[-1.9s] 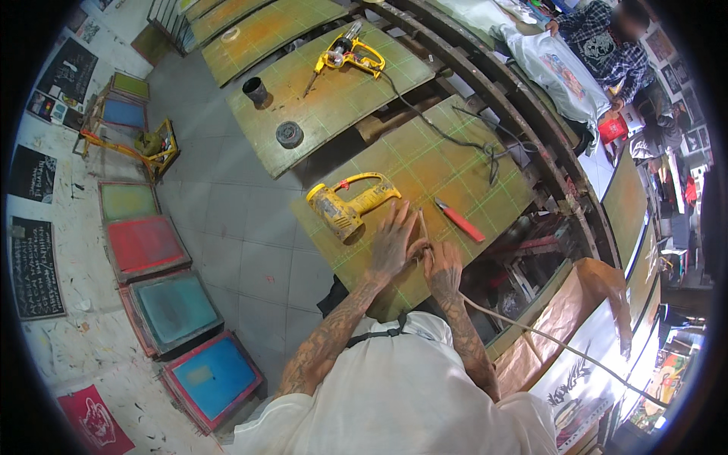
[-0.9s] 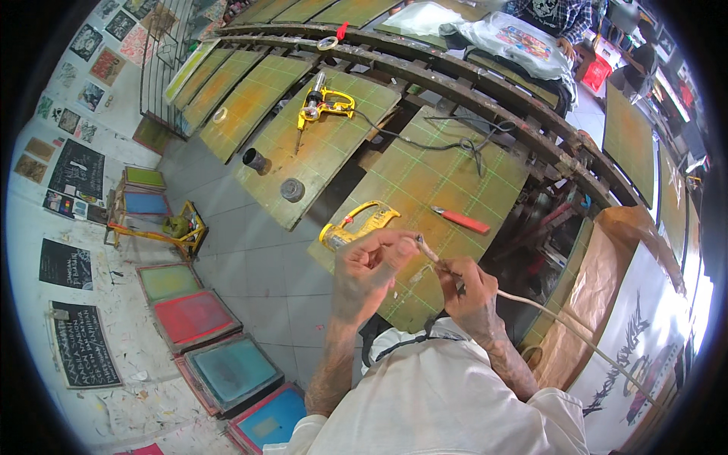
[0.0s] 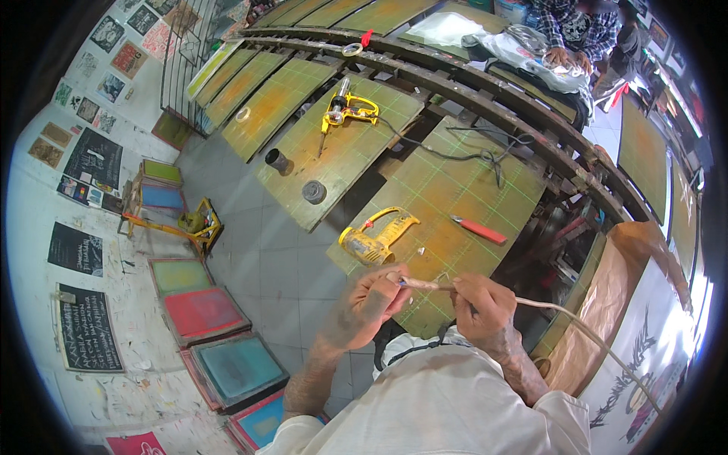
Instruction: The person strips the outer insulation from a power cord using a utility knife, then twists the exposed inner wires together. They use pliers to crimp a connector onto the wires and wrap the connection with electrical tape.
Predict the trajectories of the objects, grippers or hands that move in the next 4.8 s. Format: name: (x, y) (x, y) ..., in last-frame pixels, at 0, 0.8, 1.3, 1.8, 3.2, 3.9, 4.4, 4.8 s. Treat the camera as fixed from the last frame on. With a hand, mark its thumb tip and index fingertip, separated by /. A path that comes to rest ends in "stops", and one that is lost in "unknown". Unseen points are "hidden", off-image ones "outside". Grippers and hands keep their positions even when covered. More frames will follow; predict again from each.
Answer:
beige power cord: (551, 306) (545, 328) (556, 307) (563, 310) (563, 310) (535, 334) (527, 350) (529, 332)
left hand: (398, 275)/(394, 301) (441, 289)/(445, 311) (445, 301)/(442, 316) (419, 293)/(416, 280) (423, 315)/(415, 303) (406, 330)/(399, 321) (398, 309)/(388, 304) (399, 291)/(388, 288)
right hand: (458, 289)/(460, 285) (432, 301)/(439, 286) (432, 296)/(438, 273) (437, 307)/(438, 293) (425, 323)/(416, 316) (419, 334)/(405, 333) (425, 315)/(408, 322) (422, 300)/(407, 304)

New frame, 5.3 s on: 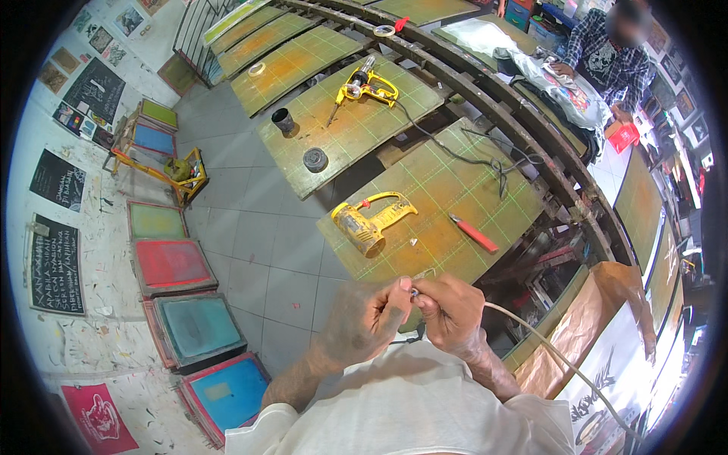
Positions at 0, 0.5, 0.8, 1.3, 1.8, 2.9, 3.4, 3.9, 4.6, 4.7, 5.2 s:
beige power cord: (531, 330) (539, 320) (542, 323) (520, 375) (433, 281) (440, 306) (421, 302) (511, 361) (521, 313) (516, 335) (524, 322)
left hand: (408, 285)/(401, 313) (428, 290)/(420, 303) (438, 284)/(430, 295) (422, 276)/(424, 285) (419, 274)/(424, 302) (431, 306)/(414, 328) (403, 292)/(409, 326) (410, 288)/(407, 318) (415, 285)/(414, 302) (418, 282)/(414, 303) (426, 300)/(413, 302)
right hand: (411, 297)/(413, 284) (429, 298)/(431, 290) (441, 280)/(439, 284) (440, 275)/(430, 280) (430, 279)/(430, 282) (435, 315)/(437, 314) (430, 284)/(431, 316) (427, 291)/(423, 308) (438, 269)/(431, 298) (438, 268)/(432, 298) (431, 290)/(432, 287)

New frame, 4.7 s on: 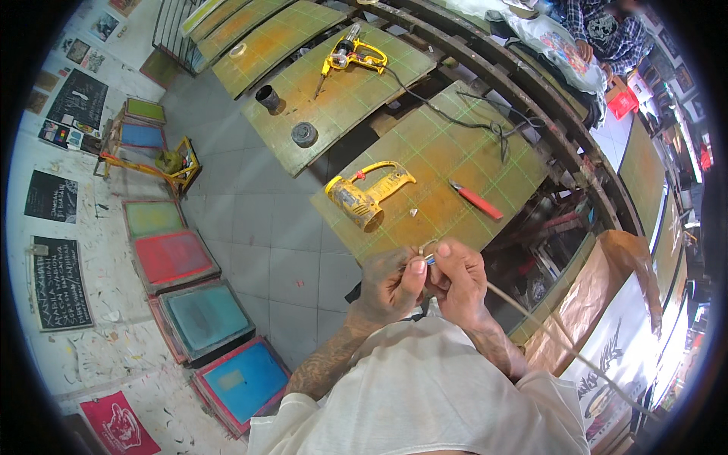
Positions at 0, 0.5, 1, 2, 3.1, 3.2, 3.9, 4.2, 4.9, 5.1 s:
beige power cord: (529, 315) (539, 303) (549, 313) (423, 350) (414, 359) (404, 369) (483, 316) (515, 322) (485, 273) (456, 291)
left hand: (420, 259)/(418, 282) (430, 281)/(416, 283) (431, 286)/(404, 293) (428, 364)/(396, 382) (408, 355)/(385, 386) (407, 354)/(383, 386) (408, 329)/(427, 361) (388, 316)/(387, 357) (403, 364)/(353, 386) (388, 351)/(346, 381)
right hand: (442, 243)/(436, 276) (435, 270)/(436, 265) (437, 286)/(436, 269) (428, 362)/(438, 366) (410, 359)/(434, 367) (411, 362)/(435, 371) (413, 325)/(426, 364) (433, 296)/(459, 331) (439, 351)/(473, 358) (456, 324)/(479, 354)

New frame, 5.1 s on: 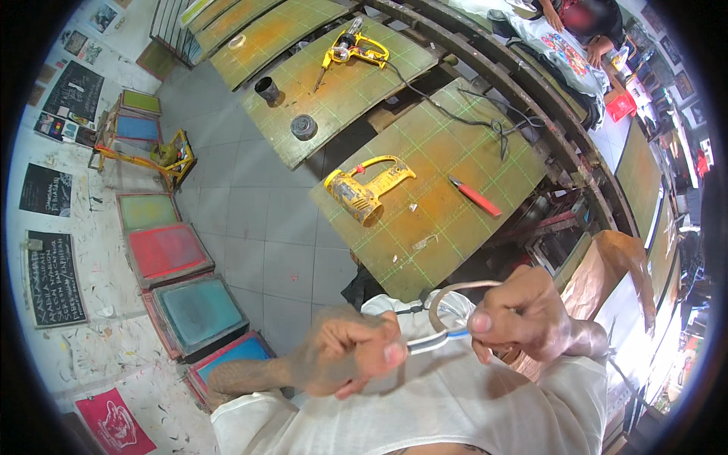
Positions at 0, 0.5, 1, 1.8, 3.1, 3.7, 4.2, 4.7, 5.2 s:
beige power cord: (466, 286) (479, 305) (476, 305) (440, 254) (432, 313) (434, 309) (440, 321) (464, 331) (521, 344)
left hand: (399, 347)/(354, 378) (436, 240)/(443, 227) (415, 231)/(439, 239) (415, 202)/(431, 202) (402, 227)/(440, 237) (418, 244)/(444, 257) (416, 246)/(408, 269) (422, 254)/(431, 273) (423, 294)/(431, 297)
right hand: (467, 318)/(487, 348) (483, 223)/(464, 240) (483, 215)/(471, 197) (437, 244)/(444, 245) (415, 203)/(412, 192) (423, 209)/(423, 209) (429, 238)/(446, 232) (440, 229)/(437, 233) (457, 313)/(449, 293)

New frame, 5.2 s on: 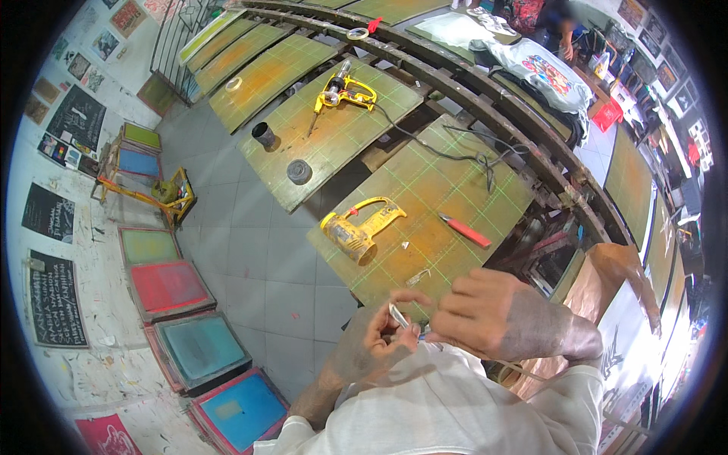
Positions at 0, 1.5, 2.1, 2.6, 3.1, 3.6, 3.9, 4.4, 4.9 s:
beige power cord: (506, 364) (478, 339) (472, 344) (435, 333) (436, 333) (429, 323) (418, 330) (442, 347) (406, 351)
red utility knife: hidden (456, 260) (478, 271) (480, 271) (479, 279) (477, 270) (475, 298) (455, 307) (411, 316)
left hand: (412, 325)/(419, 328) (391, 279)/(407, 291) (411, 295)/(415, 323) (413, 313)/(417, 343) (416, 316)/(422, 339) (418, 325)/(419, 343) (406, 328)/(409, 347) (401, 319)/(412, 331) (363, 328)/(381, 337)
right hand: (441, 340)/(431, 322) (478, 249)/(442, 250) (425, 296)/(423, 282) (440, 296)/(439, 298) (442, 287)/(430, 298) (445, 284)/(438, 300) (427, 305)/(430, 313) (434, 315)/(441, 307) (394, 337)/(423, 307)

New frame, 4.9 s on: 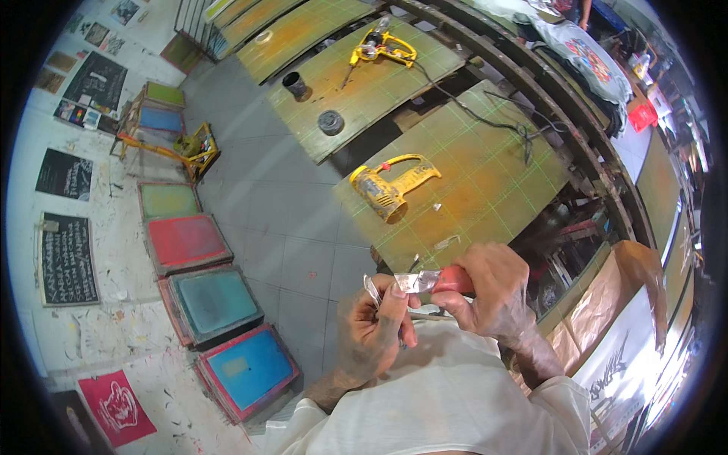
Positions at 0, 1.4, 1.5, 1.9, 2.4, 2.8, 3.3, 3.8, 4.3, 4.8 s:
beige power cord: (438, 318) (414, 361) (415, 359) (410, 345) (403, 340) (396, 340) (394, 319) (426, 298) (423, 302) (398, 323)
red utility knife: (446, 280) (344, 290) (341, 289) (345, 273) (333, 255) (332, 283) (385, 250) (459, 259) (452, 248) (438, 263)
left hand: (394, 287)/(411, 300) (288, 340)/(280, 359) (289, 343)/(280, 358) (286, 303)/(291, 339) (283, 291)/(289, 318) (282, 299)/(286, 326) (329, 290)/(354, 285) (405, 285)/(389, 252) (397, 313)/(390, 291) (389, 307)/(369, 280)
right hand: (426, 302)/(459, 271) (336, 322)/(354, 273) (335, 322)/(352, 274) (330, 300)/(358, 264) (319, 278)/(355, 252) (329, 284)/(344, 297) (369, 277)/(401, 252) (434, 284)/(479, 258) (440, 238)/(476, 226) (424, 278)/(450, 267)

